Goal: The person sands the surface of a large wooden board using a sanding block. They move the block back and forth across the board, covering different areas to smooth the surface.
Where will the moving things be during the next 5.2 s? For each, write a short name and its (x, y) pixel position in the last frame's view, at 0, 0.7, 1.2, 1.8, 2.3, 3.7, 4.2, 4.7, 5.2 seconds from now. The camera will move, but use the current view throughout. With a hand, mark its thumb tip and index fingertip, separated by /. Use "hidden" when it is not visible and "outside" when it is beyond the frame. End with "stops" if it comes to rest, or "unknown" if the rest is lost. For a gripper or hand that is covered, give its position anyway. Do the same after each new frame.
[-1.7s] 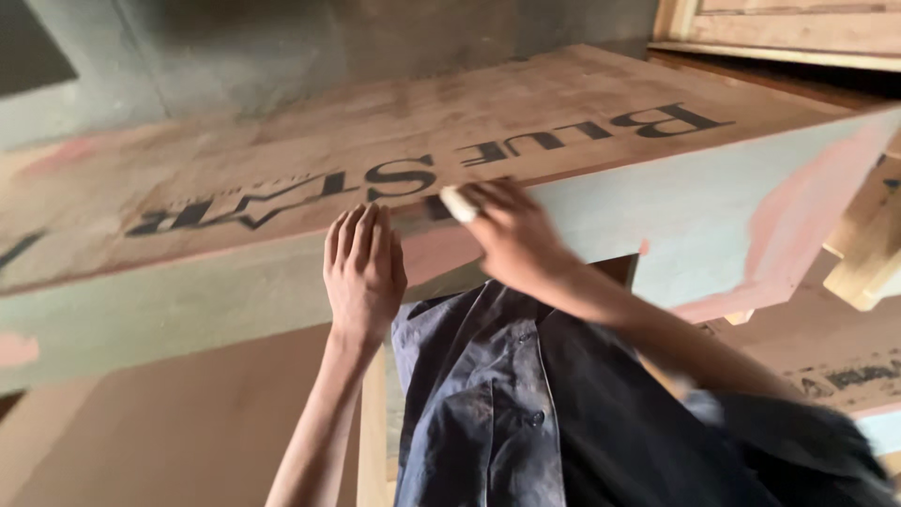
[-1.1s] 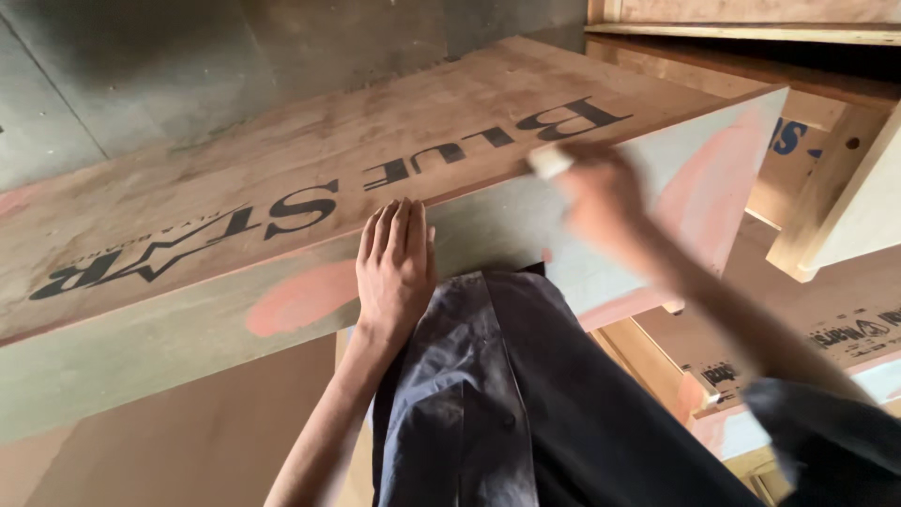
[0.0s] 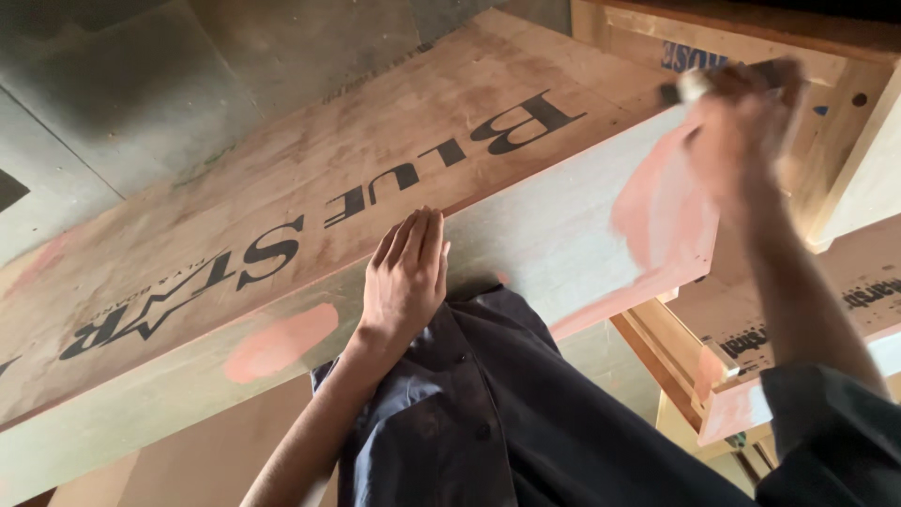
small dark sanding block: (690, 90) (614, 115) (376, 239) (136, 367) (231, 317) (633, 101) (706, 62) (703, 52) (237, 304)
left hand: (445, 242)/(436, 209) (407, 256)/(394, 225) (307, 300)/(291, 273) (123, 397)/(99, 375) (72, 437)/(57, 410) (396, 269)/(363, 244) (437, 248)/(417, 222) (378, 262)/(357, 241) (218, 347)/(200, 333)
right hand: (683, 124)/(661, 97) (639, 147)/(625, 113) (434, 237)/(400, 221) (185, 383)/(166, 354) (249, 350)/(247, 332) (630, 111)/(615, 100) (732, 59)/(713, 42) (744, 78)/(734, 40) (270, 293)/(234, 281)

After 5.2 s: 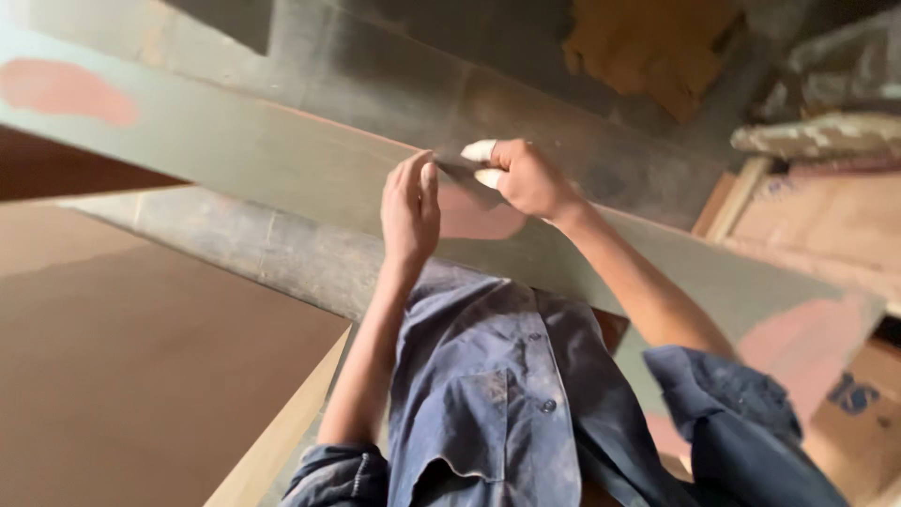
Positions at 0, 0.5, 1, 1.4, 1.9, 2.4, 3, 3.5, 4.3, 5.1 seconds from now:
small dark sanding block: (459, 163) (379, 142) (463, 150) (349, 129) (238, 113) (228, 82) (203, 43) (204, 89) (387, 168) (270, 125)
left hand: (432, 168)/(426, 154) (378, 149)/(391, 139) (301, 147)/(311, 136) (237, 102)/(225, 77) (136, 51)/(136, 44) (192, 85)/(191, 43) (190, 56)/(204, 47) (204, 110)/(220, 109) (360, 188)/(376, 168) (275, 131)/(276, 113)
right hand: (490, 175)/(474, 150) (407, 177)/(387, 138) (465, 152)/(463, 128) (344, 147)/(344, 109) (256, 142)/(251, 127) (252, 136)/(270, 98) (350, 190)/(362, 167) (418, 175)/(428, 150) (453, 167)/(480, 156) (443, 183)/(459, 163)

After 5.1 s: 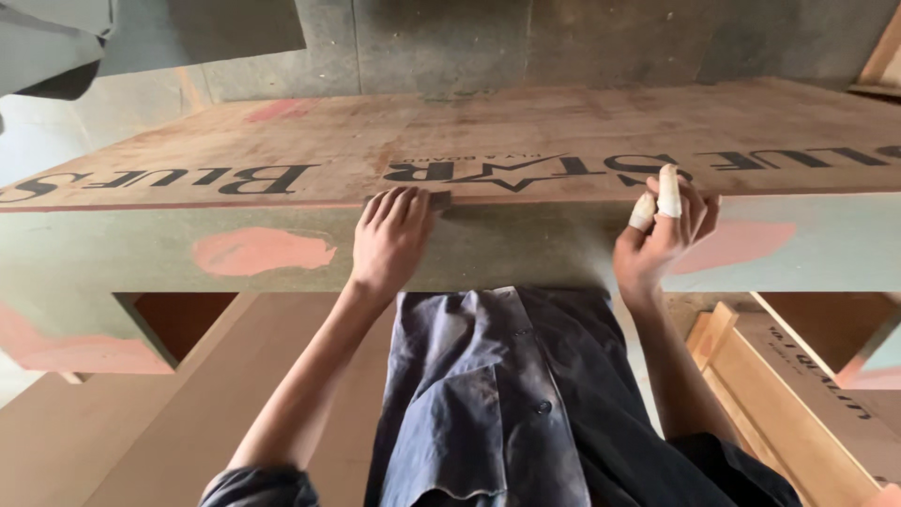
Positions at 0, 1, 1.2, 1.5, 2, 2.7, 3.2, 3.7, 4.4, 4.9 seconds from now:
small dark sanding block: (431, 200) (574, 188) (521, 188) (685, 205) (685, 216) (639, 210) (536, 209) (410, 201) (429, 216) (464, 217)
left hand: (439, 205)/(431, 183) (569, 213)/(578, 192) (514, 211)/(521, 190) (649, 219)/(674, 182) (651, 244)/(676, 205) (595, 245)/(625, 198) (501, 227)/(507, 203) (427, 234)/(413, 210) (420, 242)/(414, 211) (455, 240)/(458, 217)
right hand: (648, 199)/(668, 172) (677, 191)/(705, 146) (684, 184)/(726, 151) (753, 211)/(767, 202) (776, 215)/(829, 191) (770, 203)/(803, 185) (797, 183)/(815, 161) (781, 163)/(775, 181) (593, 192)/(618, 172) (597, 200)/(618, 178)

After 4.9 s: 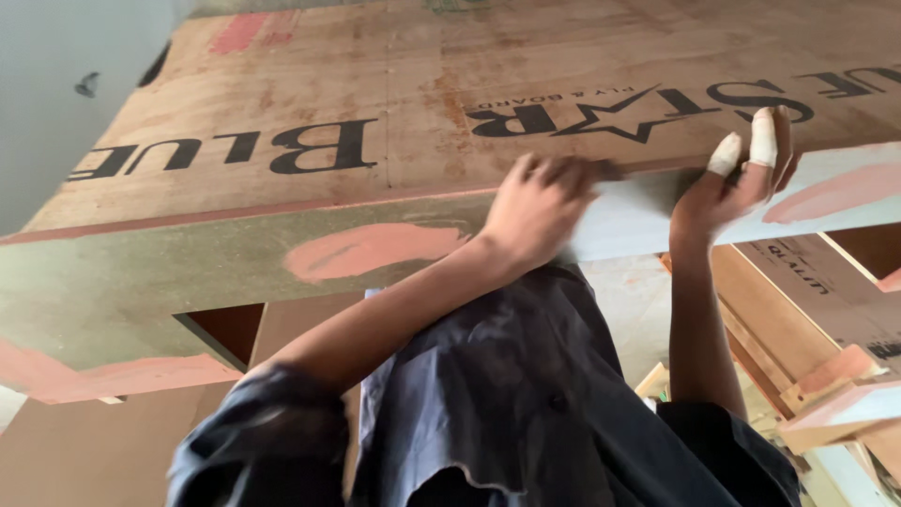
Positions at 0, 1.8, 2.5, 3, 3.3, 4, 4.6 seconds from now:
small dark sanding block: (597, 170) (709, 185) outside (664, 132) (316, 161) (347, 160) (361, 137)
left hand: (588, 198)/(586, 171) (460, 231)/(465, 193) (556, 196)/(563, 161) (482, 190)/(487, 160) (267, 196)/(264, 172) (179, 192)/(169, 179) (181, 175)/(173, 168)
right hand: (743, 140)/(767, 113) (690, 223)/(690, 212) outside/(895, 131) (673, 154)/(662, 138) (367, 176)/(353, 166) (373, 184)/(353, 155) (384, 168)/(364, 131)

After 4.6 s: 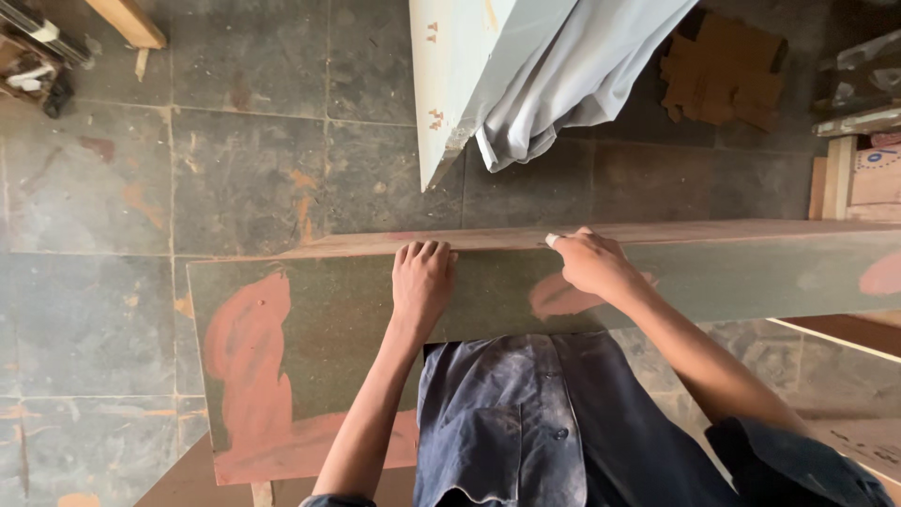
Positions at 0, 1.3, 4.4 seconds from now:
small dark sanding block: (558, 242) (569, 250) (390, 214)
right hand: (575, 259)/(556, 241) (585, 268)/(565, 248) (406, 218)/(381, 199)

